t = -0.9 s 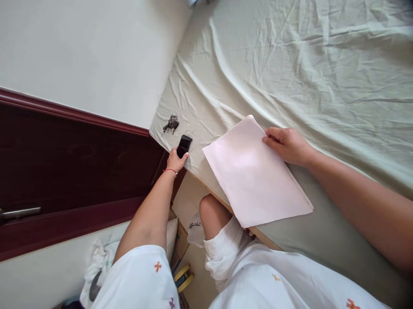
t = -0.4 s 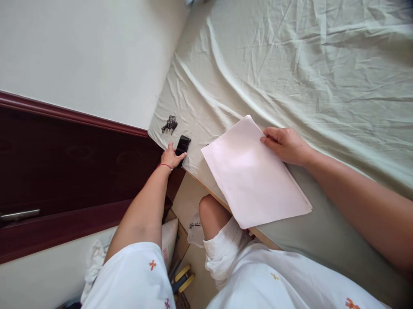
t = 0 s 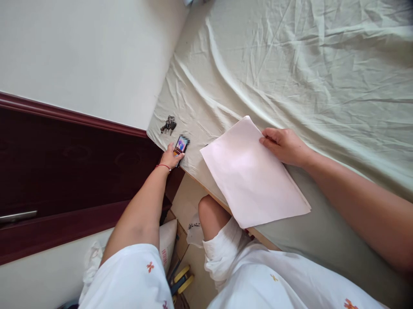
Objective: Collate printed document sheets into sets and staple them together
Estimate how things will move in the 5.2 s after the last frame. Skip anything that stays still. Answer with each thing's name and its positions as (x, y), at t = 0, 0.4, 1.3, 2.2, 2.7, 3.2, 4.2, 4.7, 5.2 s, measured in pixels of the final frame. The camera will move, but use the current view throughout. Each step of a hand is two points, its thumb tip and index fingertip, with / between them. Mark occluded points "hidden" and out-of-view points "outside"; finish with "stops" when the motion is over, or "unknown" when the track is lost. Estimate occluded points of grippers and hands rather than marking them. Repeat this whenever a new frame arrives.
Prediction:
stack of white paper sheets: (254, 175) (254, 175) (253, 167) (258, 162) (263, 137) (260, 163) (260, 162) (259, 157) (259, 158)
left hand: (184, 155)/(173, 142) (182, 152)/(171, 141) (226, 184)/(229, 182) (220, 183)/(224, 184) unknown
right hand: (261, 140)/(266, 146) (261, 140)/(268, 145) (258, 138)/(262, 139) (270, 128)/(271, 131) (283, 114)/(281, 110) (273, 130)/(272, 131) (271, 131)/(279, 136) (278, 126)/(280, 129) (277, 127)/(275, 129)

